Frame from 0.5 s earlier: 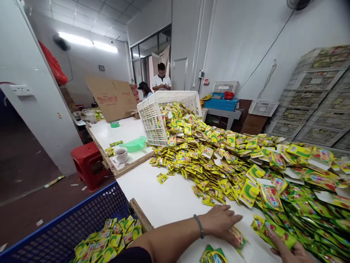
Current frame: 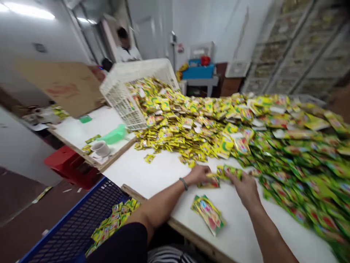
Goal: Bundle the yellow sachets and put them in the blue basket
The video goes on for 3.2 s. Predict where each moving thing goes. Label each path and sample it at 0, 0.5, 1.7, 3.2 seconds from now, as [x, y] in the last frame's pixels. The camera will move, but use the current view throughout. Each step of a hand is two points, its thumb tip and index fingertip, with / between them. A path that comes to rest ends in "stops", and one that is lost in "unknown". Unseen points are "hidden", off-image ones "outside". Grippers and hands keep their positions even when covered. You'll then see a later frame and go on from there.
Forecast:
small colourful printed carton: [209, 182] [218, 175] [217, 168] [216, 175]
bunch of green and yellow sachets: [229, 172] [236, 171] hidden hidden
left hand: [217, 184]/[209, 177] [225, 175]/[219, 171] [220, 162]/[217, 156] [222, 166]/[217, 161]
right hand: [229, 170]/[234, 176] [229, 171]/[232, 173] [229, 166]/[227, 162] [226, 170]/[221, 167]

